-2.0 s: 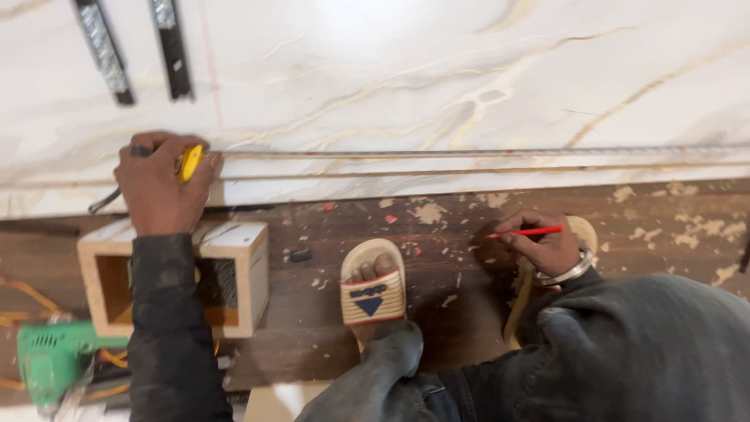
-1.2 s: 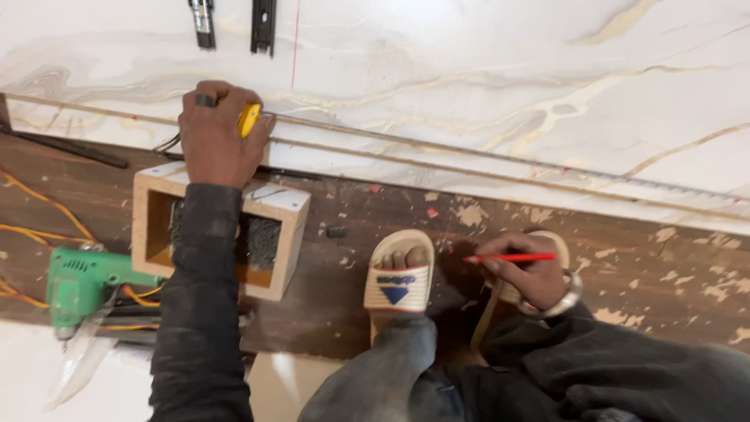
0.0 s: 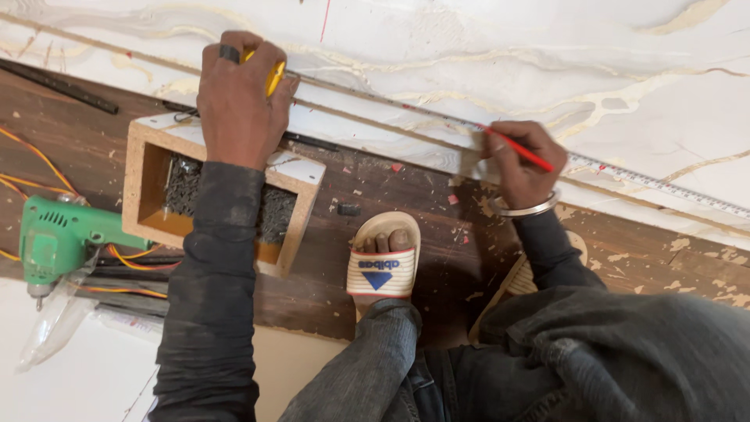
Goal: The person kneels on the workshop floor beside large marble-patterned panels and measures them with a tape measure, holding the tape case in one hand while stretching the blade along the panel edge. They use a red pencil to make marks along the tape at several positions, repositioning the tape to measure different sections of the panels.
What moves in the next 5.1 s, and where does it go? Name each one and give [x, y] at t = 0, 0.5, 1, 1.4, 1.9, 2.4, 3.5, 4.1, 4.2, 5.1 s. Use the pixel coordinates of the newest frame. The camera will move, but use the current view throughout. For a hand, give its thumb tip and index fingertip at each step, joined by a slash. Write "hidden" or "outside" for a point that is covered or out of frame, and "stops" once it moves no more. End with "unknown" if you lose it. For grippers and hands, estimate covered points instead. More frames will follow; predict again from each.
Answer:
yellow tape measure: [272, 77] [267, 77] [263, 79] [268, 79] [276, 79] [270, 80] hidden hidden hidden [223, 35]
red pencil: [518, 149] [548, 164] [533, 178] [459, 147] [444, 138] [442, 163] [513, 236] [514, 233] stops
right hand: [496, 129]/[494, 125] [532, 149]/[527, 146] [514, 162]/[514, 156] [441, 140]/[440, 124] [421, 127]/[421, 112] [418, 151]/[418, 141] [503, 225]/[498, 217] stops

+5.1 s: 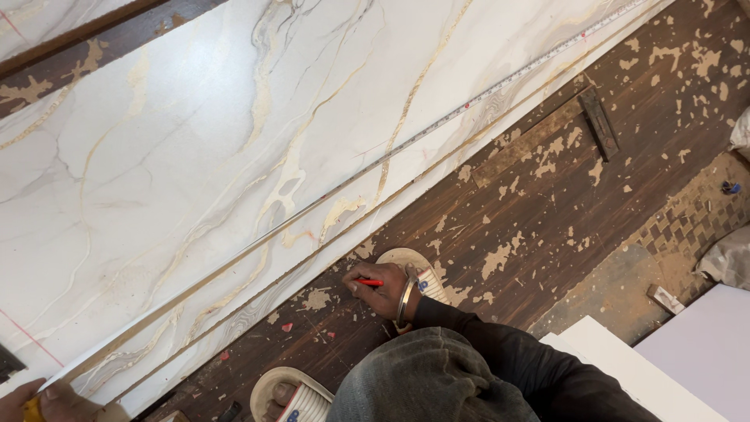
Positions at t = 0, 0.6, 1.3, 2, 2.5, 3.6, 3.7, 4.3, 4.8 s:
yellow tape measure: [33, 409] [38, 401] [48, 405] [57, 394] [53, 406] [66, 403] stops
red pencil: [368, 281] [368, 282] [371, 279] [387, 264] stops
left hand: [95, 356]/[85, 352] [86, 357]/[79, 351] [73, 383]/[68, 376] [77, 380]/[70, 373] [78, 385]/[70, 378] [84, 387]/[80, 377] stops
right hand: [352, 285]/[349, 284] [352, 285]/[348, 283] [354, 282]/[349, 278] [370, 267]/[363, 264] [370, 266]/[365, 263] [373, 262]/[368, 257] [372, 264]/[366, 261] stops

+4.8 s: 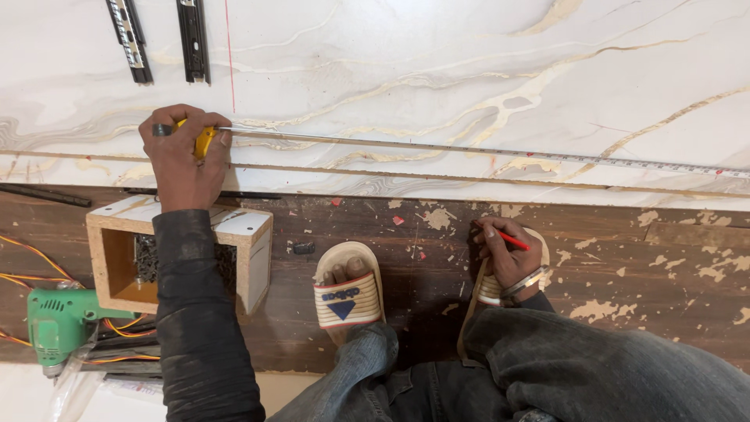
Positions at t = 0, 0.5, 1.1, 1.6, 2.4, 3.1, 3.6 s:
yellow tape measure: [203, 141] [204, 143] [213, 143] [213, 142] [223, 142] stops
left hand: [224, 139]/[227, 128] [223, 144]/[227, 135] [236, 142]/[234, 131] [236, 142]/[235, 131] [243, 138]/[243, 127] stops

